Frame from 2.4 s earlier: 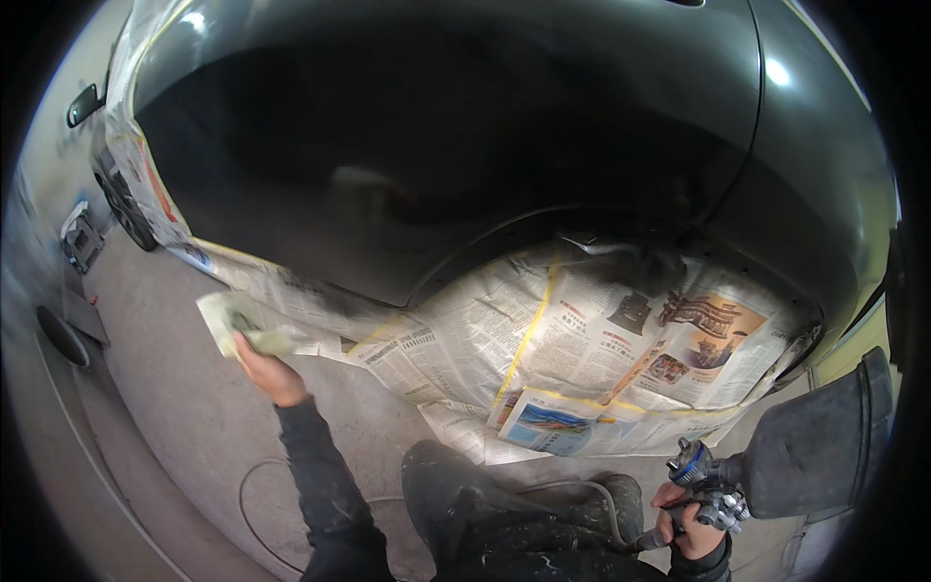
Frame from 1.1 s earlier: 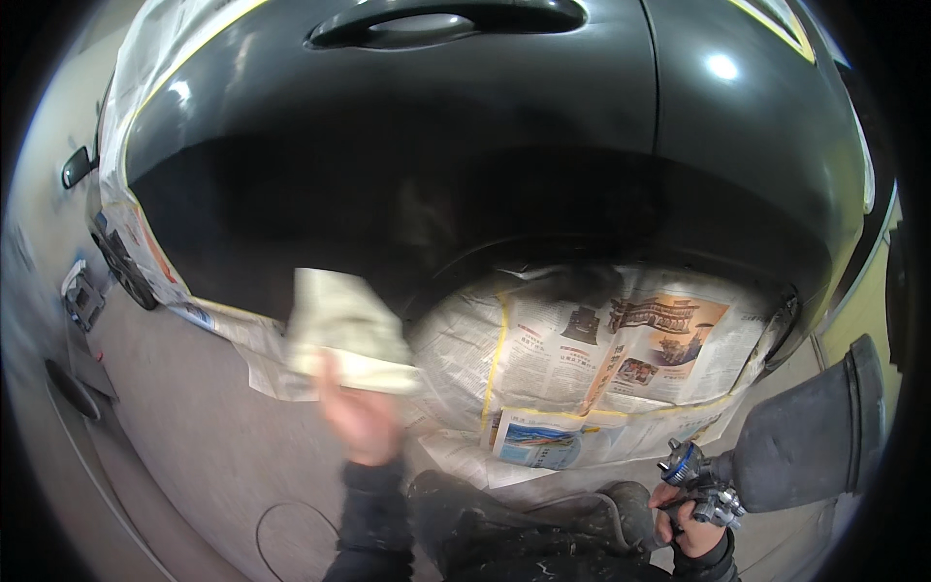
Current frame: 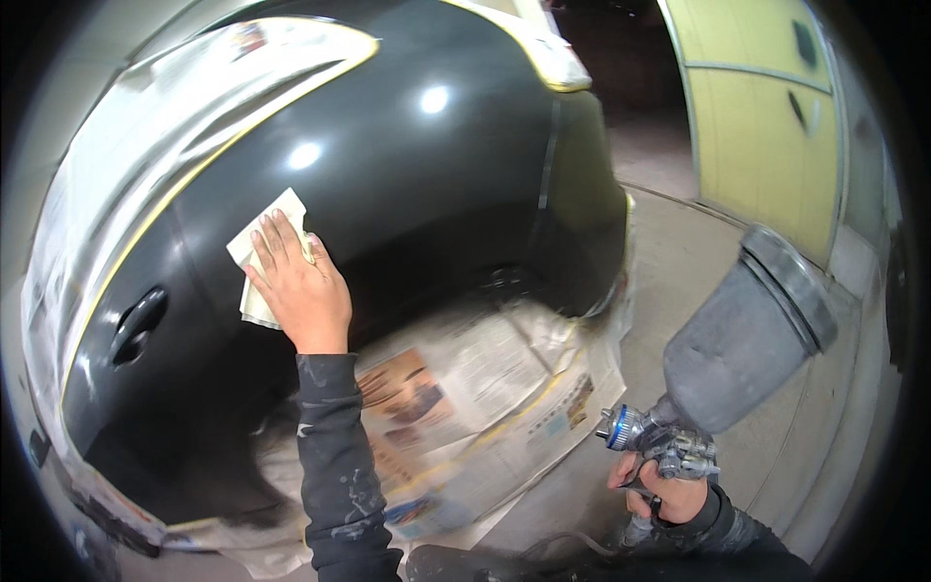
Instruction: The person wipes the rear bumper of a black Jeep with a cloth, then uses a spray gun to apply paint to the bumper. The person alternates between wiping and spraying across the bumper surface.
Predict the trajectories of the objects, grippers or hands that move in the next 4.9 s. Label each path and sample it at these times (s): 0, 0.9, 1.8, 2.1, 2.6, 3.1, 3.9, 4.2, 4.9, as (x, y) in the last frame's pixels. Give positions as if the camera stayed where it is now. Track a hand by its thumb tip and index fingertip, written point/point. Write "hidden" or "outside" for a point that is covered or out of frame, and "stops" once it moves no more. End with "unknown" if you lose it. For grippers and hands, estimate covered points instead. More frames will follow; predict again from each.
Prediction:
pale yellow wiping cloth: (271, 247) (606, 282) (206, 459) (262, 343) (541, 244) (625, 368) (516, 260) (596, 315) (413, 112)
metal spray gun with grey paint cup: (691, 407) (744, 281) (742, 271) (741, 276) (744, 281) (747, 288) (745, 288) (745, 290) (747, 297)
grey air hose: (570, 537) (728, 364) (654, 463) (648, 452) (638, 446) (644, 432) (662, 405) (668, 402) (693, 397)
left hand: (310, 238)/(276, 213) (620, 307)/(616, 275) (210, 471)/(191, 462) (291, 335)/(247, 326) (576, 259)/(560, 225) (611, 366)/(606, 357) (540, 276)/(530, 245) (612, 323)/(606, 304) (432, 116)/(418, 89)
right hand: (640, 468)/(621, 476) (741, 304)/(728, 323) (740, 302)/(725, 316) (733, 312)/(718, 328) (738, 311)/(724, 326) (739, 317)/(724, 330) (736, 316)/(721, 328) (736, 317)/(721, 330) (742, 317)/(730, 331)

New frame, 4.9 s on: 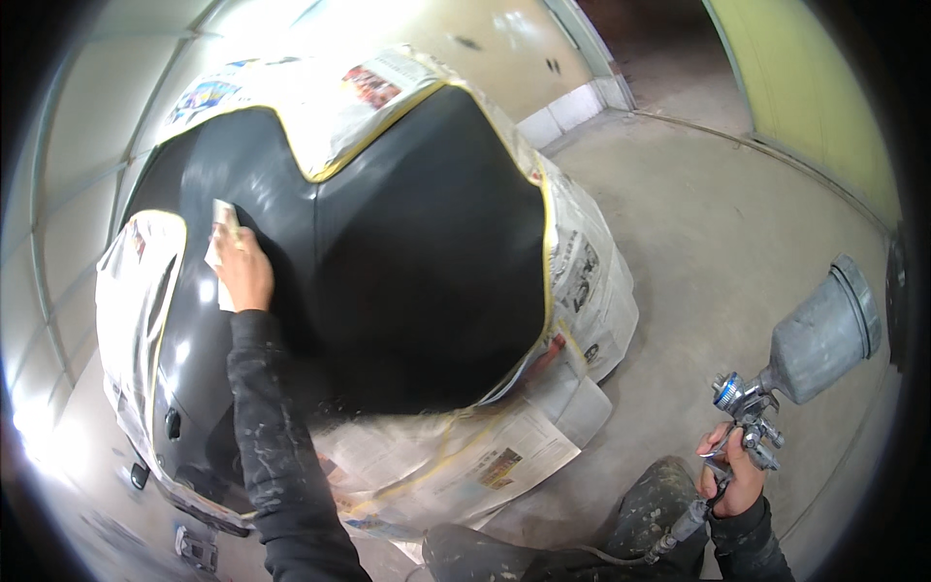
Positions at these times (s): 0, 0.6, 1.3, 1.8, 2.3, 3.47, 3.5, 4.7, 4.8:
pale yellow wiping cloth: (224, 240) (421, 107) (508, 225) (566, 366) hidden (514, 158) (511, 179) hidden hidden
metal spray gun with grey paint cup: (768, 381) (774, 372) (771, 375) (774, 376) (769, 365) (778, 360) (779, 354) (828, 370) (793, 434)
grey air hose: (589, 551) (618, 523) (651, 485) (659, 497) hidden (700, 467) (701, 467) outside outside
left hand: (244, 230)/(224, 207) (474, 110)/(462, 86) (544, 256)/(548, 219) (560, 379)/(561, 360) (493, 77)/(482, 78) (554, 133)/(515, 137) (548, 159)/(509, 166) outside outside
right hand: (743, 426)/(720, 439) (749, 407)/(726, 423) (747, 410)/(722, 425) (754, 415)/(724, 426) (760, 382)/(730, 409) (758, 383)/(733, 400) (761, 380)/(736, 395) (800, 426)/(768, 426) (754, 486)/(722, 478)

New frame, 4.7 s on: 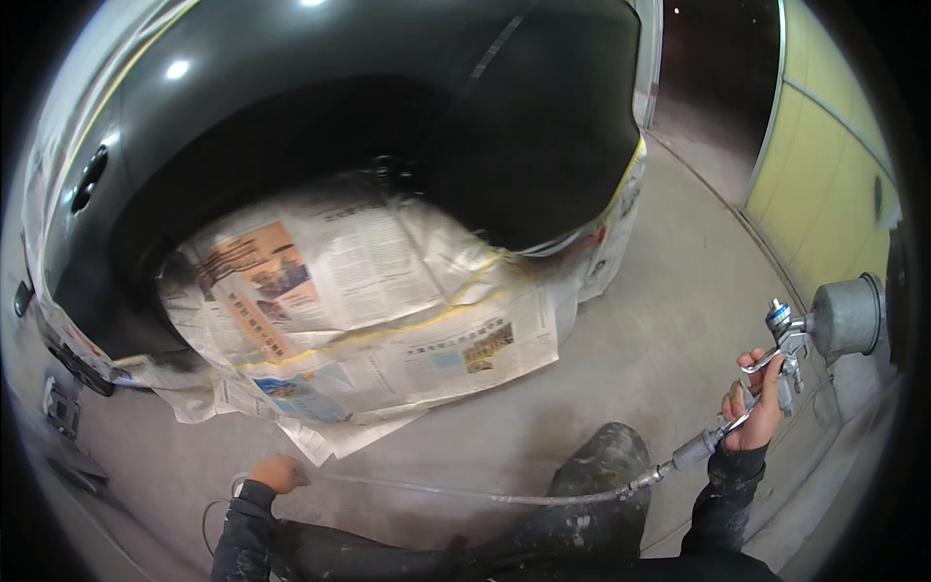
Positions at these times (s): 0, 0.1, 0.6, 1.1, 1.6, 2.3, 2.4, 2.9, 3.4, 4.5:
metal spray gun with grey paint cup: (807, 327) (798, 338) (500, 222) (604, 354) (420, 230) (145, 391) (153, 407) (79, 341) (116, 86) (641, 156)
grey air hose: (451, 492) (430, 485) (352, 452) (363, 463) (352, 467) (268, 510) (265, 519) (283, 515) (379, 510) (412, 520)
left hand: (310, 484)/(299, 476) (296, 476)/(286, 466) (219, 471)/(219, 468) (213, 472)/(216, 467) (246, 487)/(247, 483) (245, 526)/(242, 523) (242, 533)/(238, 529) (246, 532)/(241, 520) (251, 514)/(247, 504) (234, 501)/(236, 499)
right hand: (781, 361)/(758, 355) (765, 376)/(738, 370) (434, 311)/(420, 305) (564, 355)/(555, 366) (368, 289)/(384, 309) (168, 401)/(170, 392) (176, 414)/(179, 407) (106, 374)/(111, 368) (128, 224)/(159, 270) (581, 239)/(566, 297)

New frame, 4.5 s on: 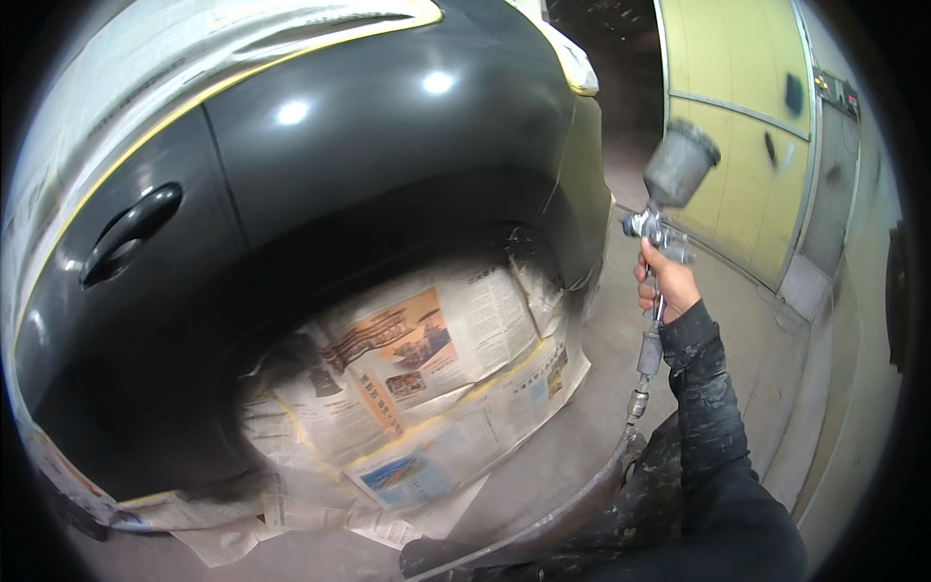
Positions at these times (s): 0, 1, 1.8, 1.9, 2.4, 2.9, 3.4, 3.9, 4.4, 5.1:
metal spray gun with grey paint cup: (658, 211) (207, 531) (112, 278) (154, 202) (542, 72) (659, 171) (652, 286) (649, 162) (318, 119) (192, 528)
grey air hose: (538, 524) outside (477, 519) (491, 517) (550, 492) (557, 474) (552, 483) (564, 477) (525, 493) (440, 573)
left hand: outside outside outside outside outside outside outside/(382, 581) (397, 579)/(390, 575) outside outside
right hand: (645, 242)/(645, 264) (242, 528)/(243, 524) (152, 343)/(186, 345) (188, 274)/(225, 283) (536, 118)/(554, 140) (650, 190)/(648, 206) (635, 293)/(633, 303) (638, 193)/(640, 205) (344, 203)/(376, 219) (227, 523)/(224, 515)

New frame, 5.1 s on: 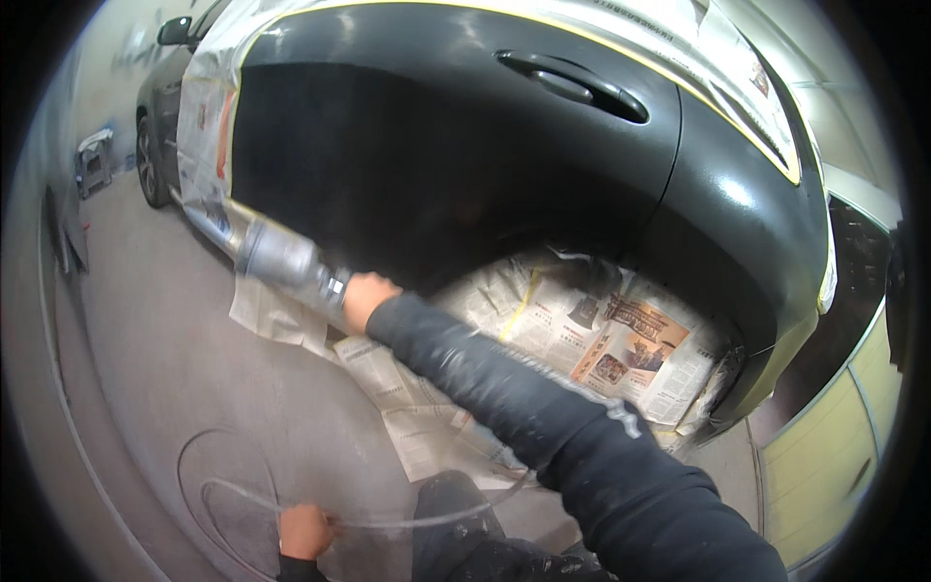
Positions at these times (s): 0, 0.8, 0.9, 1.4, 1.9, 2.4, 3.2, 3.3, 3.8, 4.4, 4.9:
metal spray gun with grey paint cup: (313, 276) (579, 22) (459, 47) (272, 347) (710, 104) (851, 337) (723, 510) (746, 491) (766, 446) (802, 417) (808, 403)
grey air hose: (429, 519) (488, 492) (478, 494) (438, 541) (522, 524) (576, 541) (532, 538) (523, 547) (489, 541) (572, 544) (592, 526)
left hand: (345, 530)/(332, 521) (372, 515)/(360, 499) (370, 516)/(357, 502) (366, 538)/(354, 533) (377, 512)/(371, 500) (388, 494)/(388, 487) (363, 472)/(358, 461) (358, 473)/(355, 462) (356, 473)/(353, 469) (475, 491)/(467, 485) (507, 498)/(498, 492)
right hand: (352, 308)/(354, 302) (565, 83)/(579, 104) (488, 122)/(495, 125) (320, 366)/(325, 363) (688, 152)/(693, 179) (835, 349)/(828, 361) (714, 496)/(709, 497) (731, 487)/(725, 490) (747, 457)/(737, 463) (786, 425)/(777, 432) (796, 407)/(790, 414)

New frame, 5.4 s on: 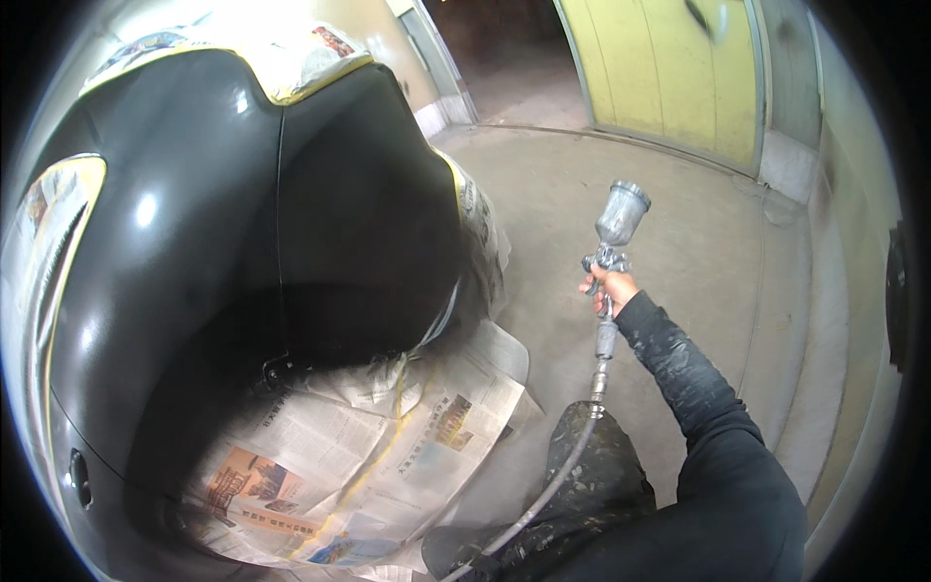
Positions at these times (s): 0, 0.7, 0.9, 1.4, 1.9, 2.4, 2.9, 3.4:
metal spray gun with grey paint cup: (611, 244) (581, 191) (572, 140) (403, 9) (472, 12) (456, 62) (508, 89) (485, 111)
grey air hose: (531, 512) (561, 487) (571, 475) (591, 377) (554, 349) (591, 379) (591, 391) (605, 401)
left hand: outside (402, 580)/(399, 576) (405, 573)/(402, 569) (428, 547)/(424, 542) (444, 521)/(441, 517) (456, 530)/(453, 525) (463, 537)/(459, 533) (468, 542)/(465, 539)
right hand: (589, 263)/(586, 274) (572, 222)/(564, 240) (572, 183)/(563, 203) (412, 43)/(437, 62) (467, 42)/(471, 56) (480, 106)/(482, 126) (514, 122)/(520, 135) (499, 140)/(503, 154)

